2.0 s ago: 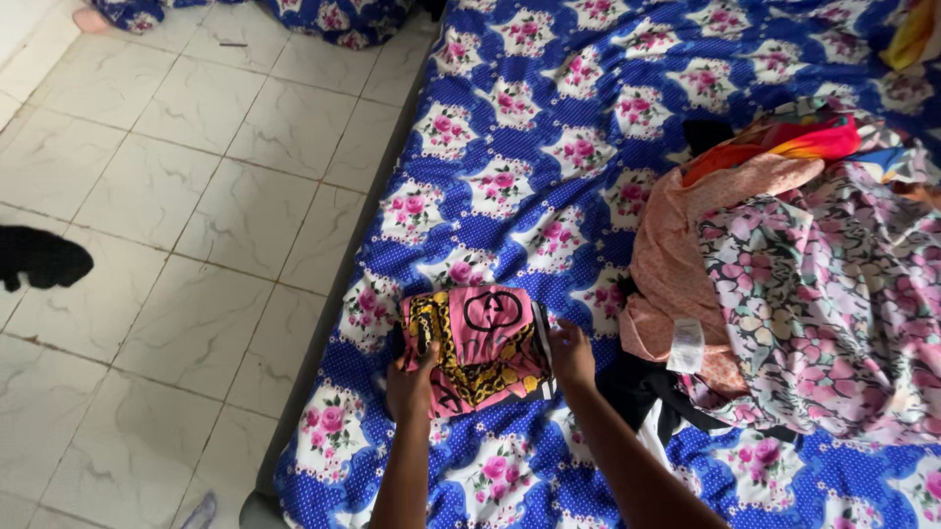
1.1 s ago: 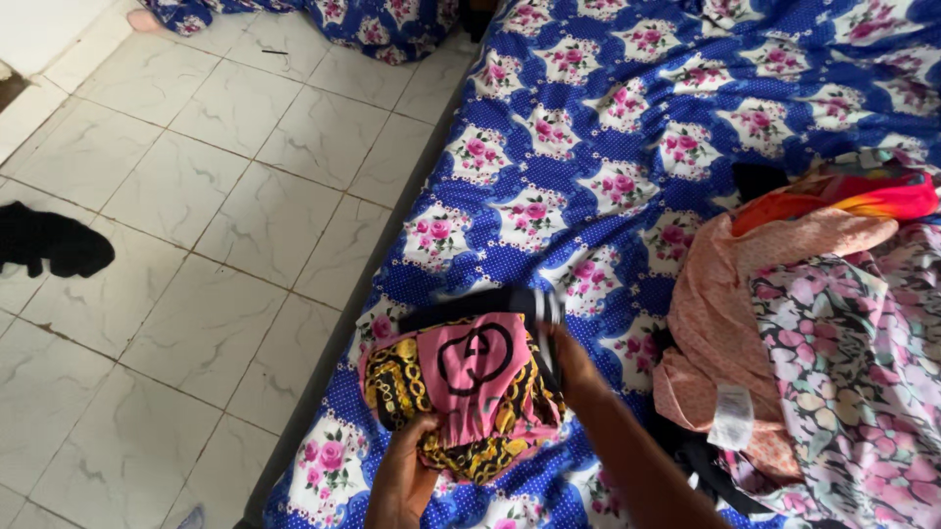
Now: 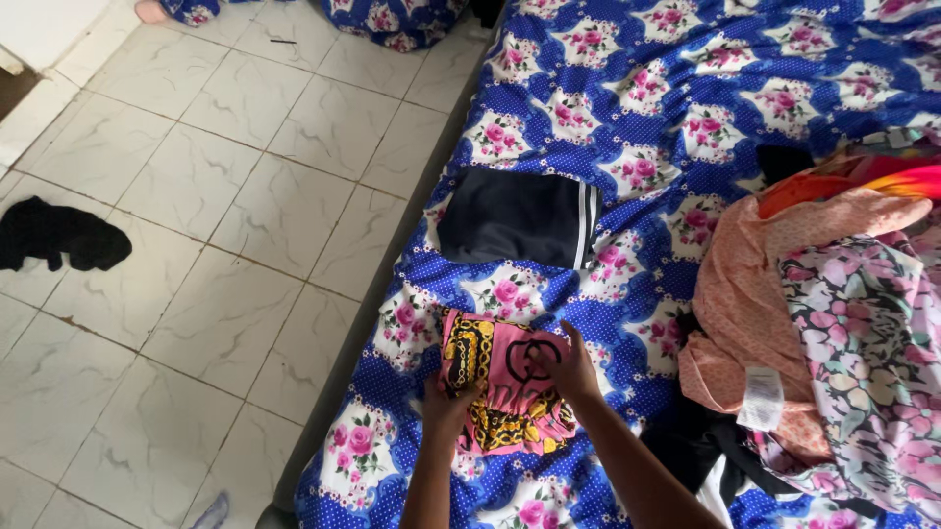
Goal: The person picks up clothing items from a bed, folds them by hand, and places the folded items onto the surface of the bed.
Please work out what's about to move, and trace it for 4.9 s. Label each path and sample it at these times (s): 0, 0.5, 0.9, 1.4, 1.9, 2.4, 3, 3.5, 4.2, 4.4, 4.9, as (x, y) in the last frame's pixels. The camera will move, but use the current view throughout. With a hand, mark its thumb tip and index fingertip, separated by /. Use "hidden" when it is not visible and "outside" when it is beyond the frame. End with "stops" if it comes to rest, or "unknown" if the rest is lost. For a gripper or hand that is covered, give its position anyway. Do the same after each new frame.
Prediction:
pink garment with yellow chain print: (506, 382) (470, 366) (453, 371) stops
white garment: (715, 492) (708, 502) (703, 510) outside outside outside hidden hidden hidden hidden outside
black garment: (691, 448) (691, 448) (691, 448) (706, 517) outside outside outside stops
left hand: (482, 384)/(458, 369) (528, 411)/(466, 390) (647, 475)/(607, 450) (755, 460)/(739, 458) outside outside outside outside outside outside outside
right hand: (534, 357)/(563, 322) (612, 437)/(634, 402) (698, 485)/(688, 465) outside outside unknown

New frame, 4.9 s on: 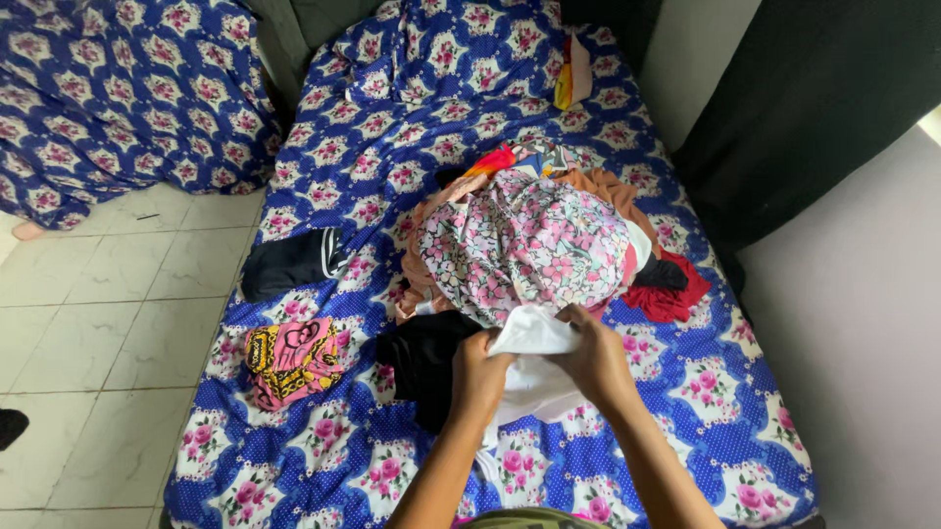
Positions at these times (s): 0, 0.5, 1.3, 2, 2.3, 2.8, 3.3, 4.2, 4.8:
white garment: (534, 367) (543, 366) (519, 374) (551, 378) (530, 378) (534, 380) (525, 378) (533, 366) (534, 368)
left hand: (525, 353)/(521, 335) (534, 354)/(530, 331) (496, 361)/(492, 346) (548, 371)/(544, 346) (497, 358)/(495, 337) (525, 372)/(527, 356) (522, 358)/(522, 347) (509, 332)/(507, 324) (515, 336)/(512, 338)
right hand: (542, 352)/(560, 325) (570, 347)/(563, 316) (524, 369)/(532, 330) (566, 357)/(562, 329) (537, 363)/(540, 332) (548, 359)/(547, 336) (531, 367)/(532, 351) (553, 335)/(537, 338) (549, 355)/(538, 339)

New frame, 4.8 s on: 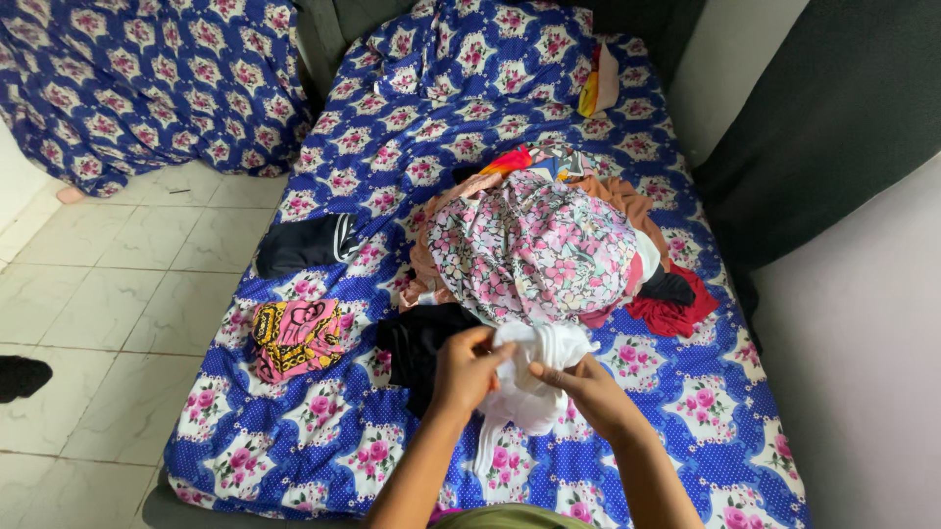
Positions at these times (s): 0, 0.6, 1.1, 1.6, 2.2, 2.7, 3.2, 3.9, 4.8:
white garment: (526, 376) (522, 352) (528, 396) (516, 347) (548, 375) (530, 381) (542, 386) (531, 387) (535, 382)
left hand: (510, 343)/(508, 344) (368, 282)/(359, 264) (543, 364)/(538, 339) (443, 257)/(437, 259) (546, 350)/(542, 345) (514, 343)/(524, 333) (541, 361)/(541, 349) (504, 347)/(500, 338) (516, 361)/(519, 341)
right hand: (542, 365)/(535, 348) (616, 339)/(606, 348) (561, 366)/(553, 338) (612, 351)/(622, 328) (576, 348)/(595, 302) (546, 362)/(559, 327) (574, 360)/(580, 327) (544, 365)/(551, 330) (569, 345)/(548, 330)

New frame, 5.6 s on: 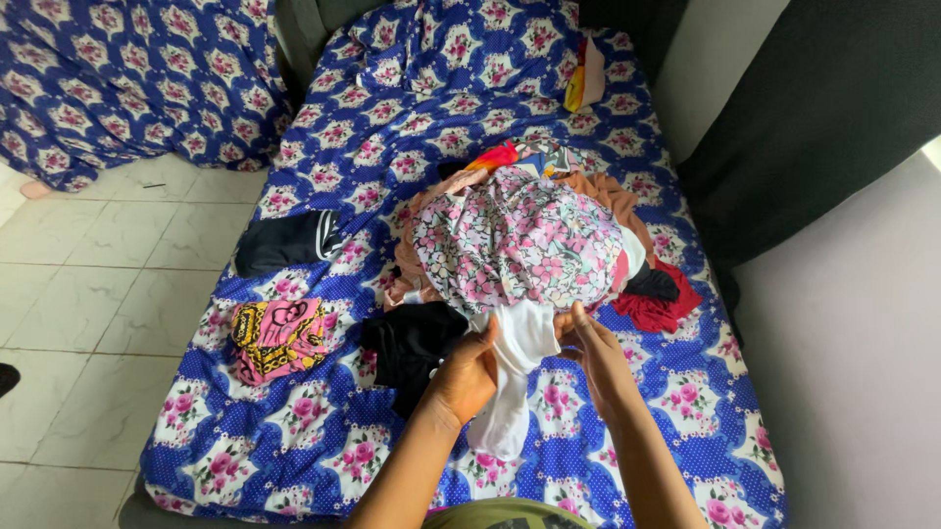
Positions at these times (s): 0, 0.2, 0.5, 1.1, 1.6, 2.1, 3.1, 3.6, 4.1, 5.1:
white garment: (512, 367) (513, 363) (497, 347) (492, 389) (513, 362) (521, 343) (542, 348) (551, 342) (528, 381) (530, 392)
left hand: (490, 325)/(513, 315) (490, 322)/(511, 315) (456, 316)/(463, 314) (509, 332)/(521, 338) (496, 313)/(501, 290) (377, 270)/(382, 245) (421, 319)/(451, 305) (455, 332)/(448, 321) (467, 321)/(471, 305) (508, 332)/(511, 326)
right hand: (579, 307)/(553, 329) (555, 323)/(549, 333) (655, 308)/(653, 314) (498, 365)/(510, 335) (547, 319)/(541, 294) (643, 324)/(644, 303) (625, 357)/(603, 325) (619, 347)/(614, 325) (618, 353)/(604, 341) (570, 377)/(570, 358)

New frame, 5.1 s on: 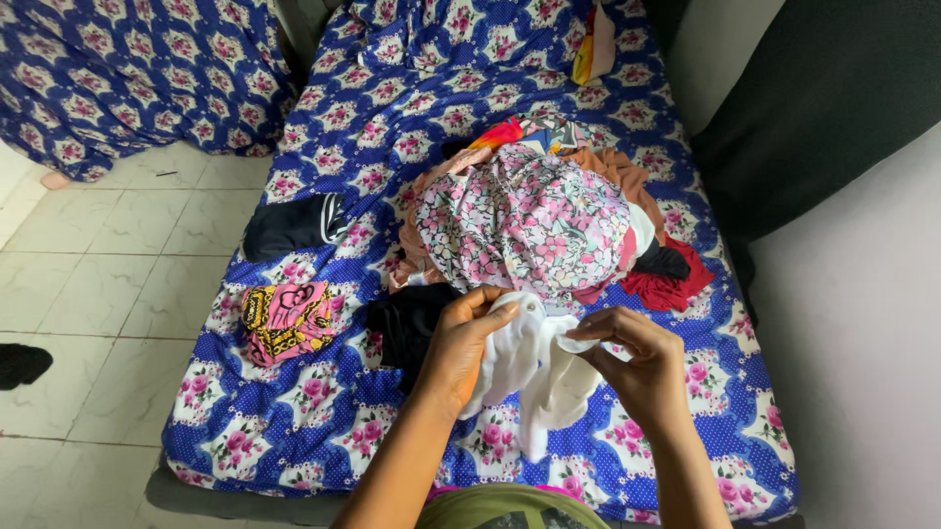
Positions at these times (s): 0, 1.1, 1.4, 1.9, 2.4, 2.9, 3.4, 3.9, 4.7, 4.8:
white garment: (535, 367) (551, 374) (551, 377) (554, 375) (544, 379) (524, 380) (504, 384) (504, 380) (511, 370) (511, 373)
left hand: (511, 308)/(515, 302) (550, 324)/(557, 318) (551, 326)/(559, 320) (571, 354)/(564, 325) (557, 338)/(555, 317) (541, 333)/(518, 331) (511, 309)/(496, 331) (514, 306)/(490, 336) (499, 292)/(505, 315) (497, 292)/(507, 309)
right hand: (575, 351)/(574, 332) (577, 346)/(579, 341) (582, 347)/(581, 339) (577, 346)/(589, 325) (558, 347)/(563, 319) (546, 333)/(562, 304) (548, 341)/(544, 324) stops

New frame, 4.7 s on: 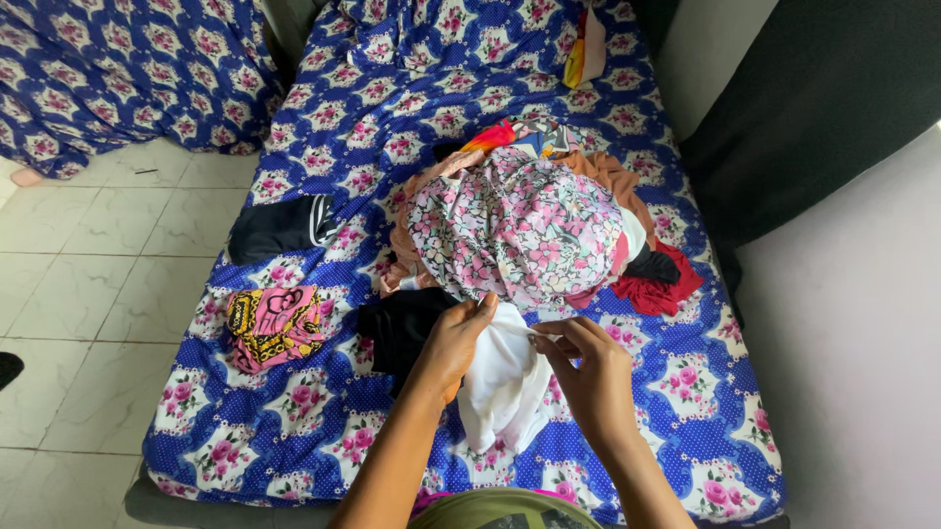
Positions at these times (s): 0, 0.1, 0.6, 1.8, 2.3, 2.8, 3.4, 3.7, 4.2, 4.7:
left hand: (493, 298)/(498, 321) (491, 297)/(500, 315) (476, 293)/(494, 299) (508, 309)/(516, 303) (539, 368)/(518, 345) (499, 323)/(489, 327) (488, 312)/(497, 320) (475, 301)/(487, 309) (493, 311)/(500, 306) (515, 332)/(506, 320)
right hand: (538, 343)/(540, 327) (537, 343)/(540, 327) (536, 344)/(539, 328) (531, 346)/(542, 335) (536, 344)/(542, 334) (549, 342)/(553, 332) (555, 330)/(560, 318) (550, 333)/(551, 320) (532, 348)/(544, 324) (541, 346)/(546, 334)

